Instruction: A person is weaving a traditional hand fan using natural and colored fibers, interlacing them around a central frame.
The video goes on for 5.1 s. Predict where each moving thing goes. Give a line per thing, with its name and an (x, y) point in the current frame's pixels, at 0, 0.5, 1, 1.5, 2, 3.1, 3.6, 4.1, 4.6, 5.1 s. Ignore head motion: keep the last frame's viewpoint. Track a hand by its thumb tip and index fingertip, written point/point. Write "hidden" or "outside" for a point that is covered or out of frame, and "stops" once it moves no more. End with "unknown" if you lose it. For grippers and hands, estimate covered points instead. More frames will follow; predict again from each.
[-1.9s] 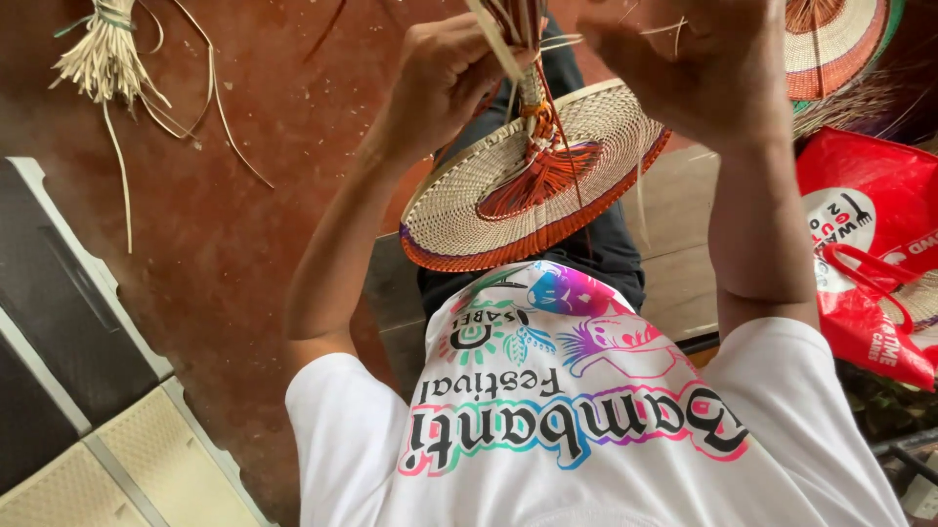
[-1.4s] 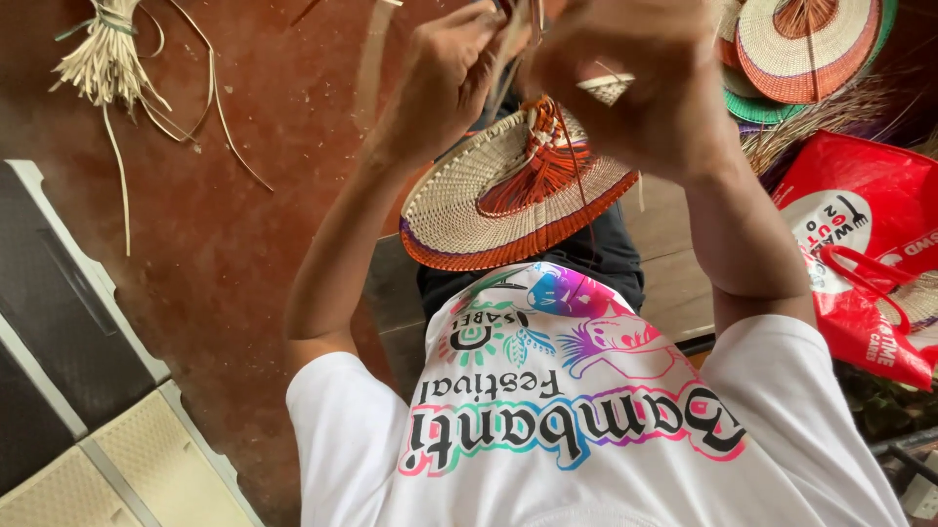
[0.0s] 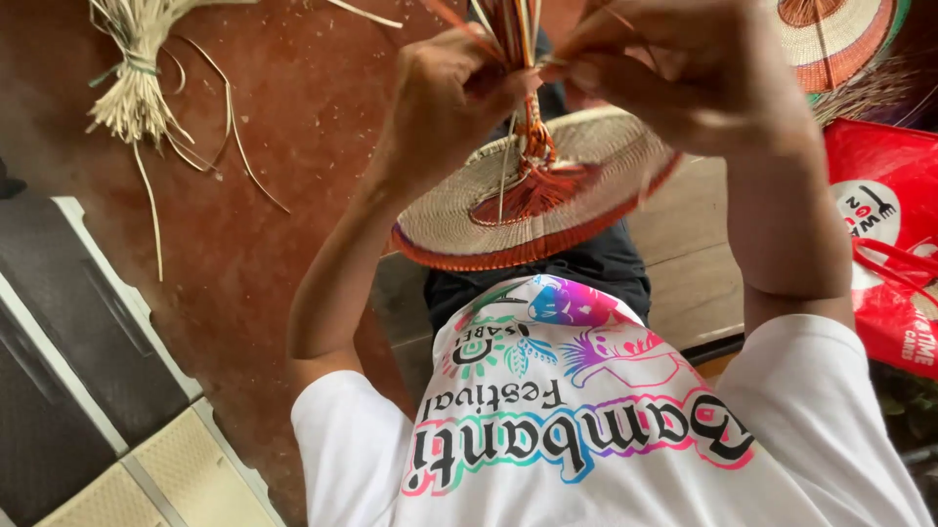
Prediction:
cream and orange woven hand fan: (536, 181) (550, 163) (523, 161) (502, 161) (486, 145) (485, 154) (519, 191) (525, 186) (515, 186) (526, 181)
left hand: (544, 77)/(521, 75) (555, 78)/(553, 56) (519, 66)/(514, 53) (473, 99)/(465, 89) (445, 98)/(458, 80) (414, 69)/(419, 60) (495, 71)/(488, 68) (530, 45)/(536, 41) (527, 48)/(518, 55) (529, 63)/(523, 60)

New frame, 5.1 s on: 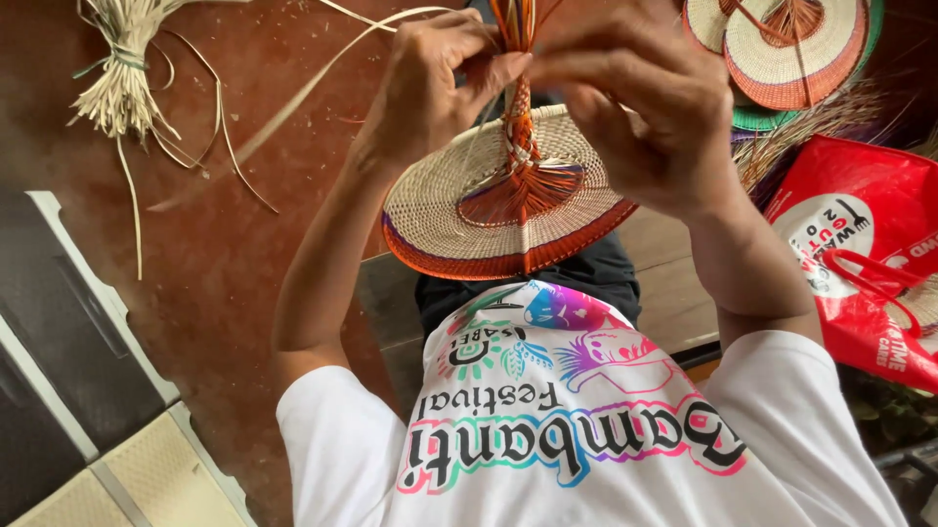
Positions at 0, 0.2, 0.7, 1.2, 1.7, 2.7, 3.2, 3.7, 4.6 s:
left hand: (527, 66)/(522, 63) (515, 54)/(513, 49) (517, 53)/(514, 55) (521, 52)/(520, 58) (521, 56)/(513, 63) (515, 47)/(504, 55) (517, 49)/(502, 59) (520, 57)/(519, 60) (512, 49)/(481, 87)
right hand: (570, 82)/(538, 80) (571, 57)/(569, 53) (540, 65)/(537, 61) (554, 35)/(557, 10) (528, 64)/(539, 55) (533, 67)/(535, 57) (532, 63)/(524, 70) (533, 30)/(539, 18) (543, 95)/(536, 88)

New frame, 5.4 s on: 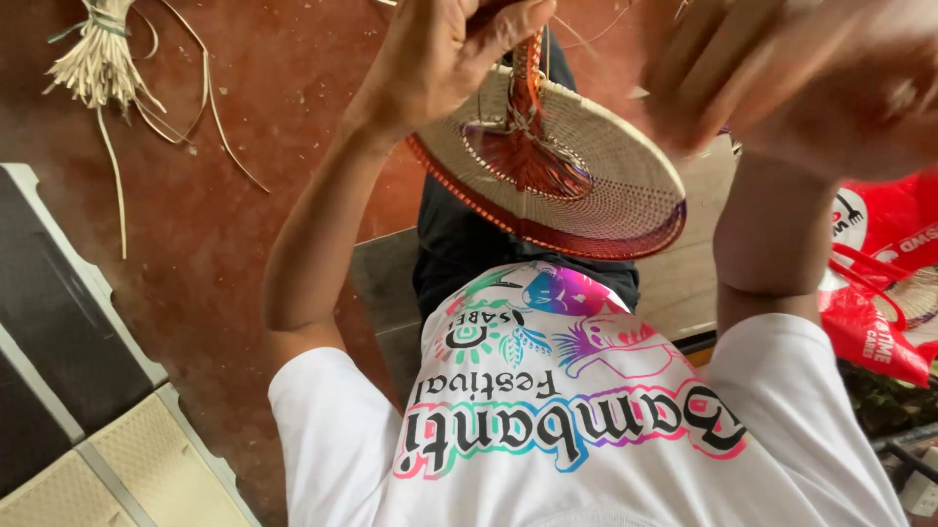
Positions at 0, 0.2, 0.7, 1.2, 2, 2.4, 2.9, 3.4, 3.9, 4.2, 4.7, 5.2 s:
cream and orange woven hand fan: (532, 155) (537, 160) (509, 163) (500, 157) (500, 160) (512, 140) (533, 180) (548, 181) (551, 187) (550, 187) (542, 178) (542, 167)
left hand: (546, 10)/(522, 41) (524, 35)/(529, 27) (460, 37)/(449, 42) (450, 56)/(440, 65) (453, 51)/(433, 63) (418, 45)/(413, 41) (519, 59)/(520, 51) (554, 54)/(546, 65) (576, 101)/(533, 98) (572, 70)/(548, 82) (586, 55)/(542, 59) (528, 47)/(533, 27)
right hand: outside/(725, 123) (544, 48)/(586, 26) (473, 85)/(485, 52) (506, 45)/(549, 44) (479, 27)/(481, 36) (597, 37)/outside (514, 118)/(545, 121) (566, 116)/(567, 119) (623, 36)/(604, 47) (612, 19)/(619, 6) (594, 60)/(594, 70) (587, 35)/(584, 53)

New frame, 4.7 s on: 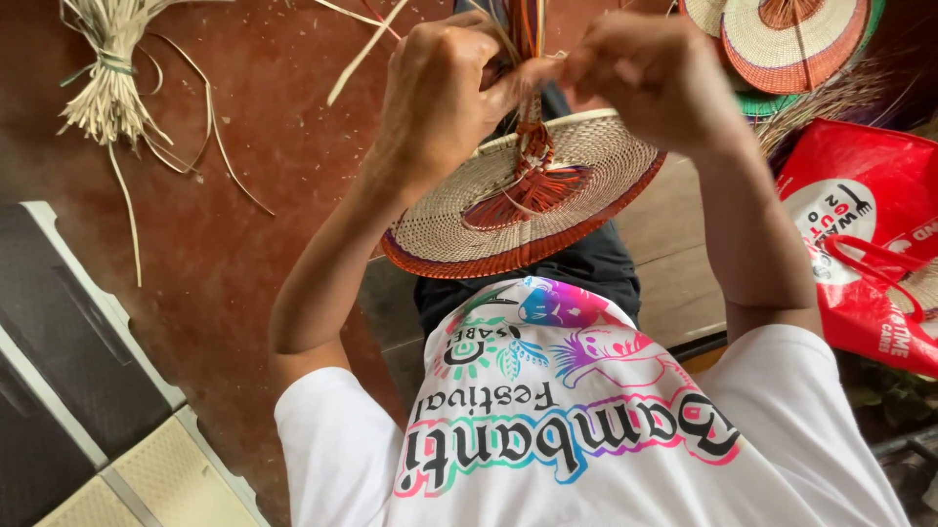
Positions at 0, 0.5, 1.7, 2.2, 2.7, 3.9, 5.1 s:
cream and orange woven hand fan: (529, 187) (528, 177) (517, 187) (549, 176) (546, 181) (540, 186) (516, 192)
left hand: (563, 66)/(521, 72) (506, 62)/(511, 42) (455, 119)/(445, 92) (513, 63)/(512, 63) (520, 87)/(503, 66) (528, 71)/(513, 77) (472, 79)/(475, 86)
right hand: (573, 69)/(574, 79) (563, 47)/(561, 64) (465, 129)/(485, 121) (534, 38)/(546, 18) (540, 112)/(550, 103) (632, 31)/outside unknown

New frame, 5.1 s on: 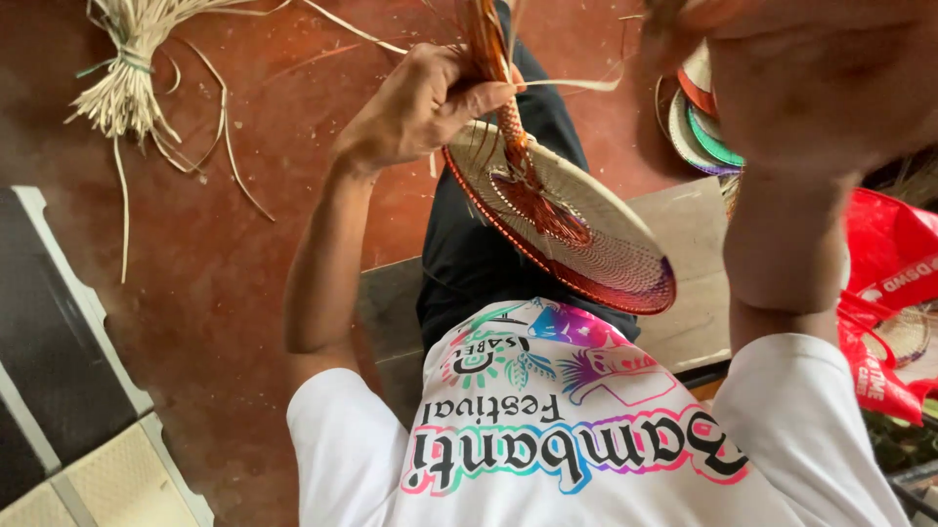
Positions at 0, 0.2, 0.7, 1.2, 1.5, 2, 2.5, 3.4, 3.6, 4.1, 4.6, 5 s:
cream and orange woven hand fan: (542, 205) (542, 206) (527, 207) (506, 178) (501, 214) (530, 212) (523, 210) (542, 203) (543, 204) (477, 211) (543, 196) (546, 190)
left hand: (516, 97)/(515, 105) (494, 96)/(503, 87) (474, 72)/(470, 93) (463, 59)/(456, 82) (473, 122)/(480, 97) (529, 102)/(533, 99) (531, 70)/(505, 88) (552, 84)/(541, 101) (551, 83)/(539, 94) (461, 103)/(437, 92) (548, 83)/(545, 80) (540, 72)/(546, 57)

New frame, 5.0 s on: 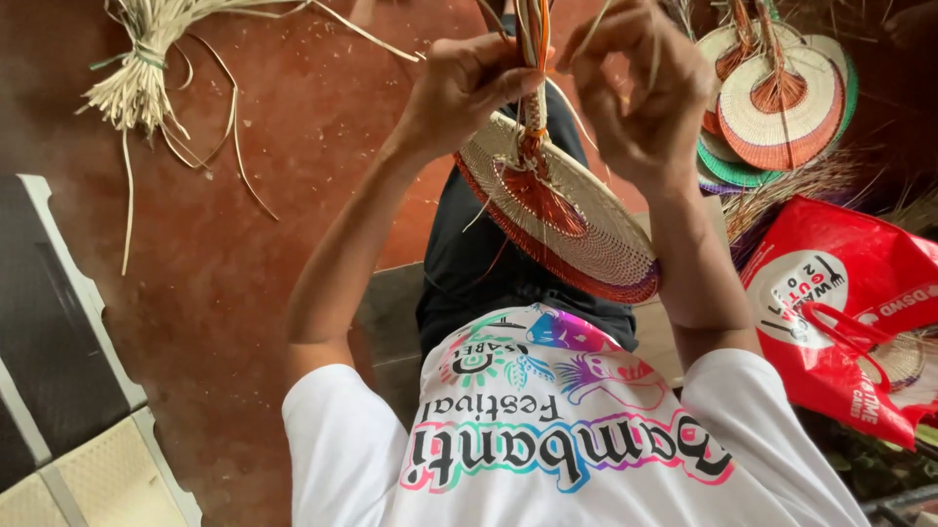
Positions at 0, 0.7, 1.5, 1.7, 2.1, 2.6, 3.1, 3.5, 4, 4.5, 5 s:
cream and orange woven hand fan: (542, 199) (520, 202) (512, 199) (514, 192) (529, 193) (539, 213) (534, 204) (528, 207) (537, 208) (530, 206) (553, 197)
left hand: (538, 86)/(544, 72) (496, 104)/(474, 105) (484, 91)/(464, 100) (496, 112)/(466, 112) (457, 97)/(468, 80) (522, 111)/(523, 105) (528, 86)/(513, 97) (537, 113)/(534, 100) (542, 107)/(527, 116) (535, 97)/(503, 108) (545, 96)/(557, 85)
right hand: (570, 67)/(582, 59) (555, 70)/(541, 82) (489, 179)/(488, 136) (500, 102)/(512, 106) (503, 98)/(510, 63) (515, 128)/(528, 141) (530, 112)/(522, 113) (548, 121)/(552, 123) (628, 59)/outside (545, 139)/(563, 122) (680, 80)/(622, 102)

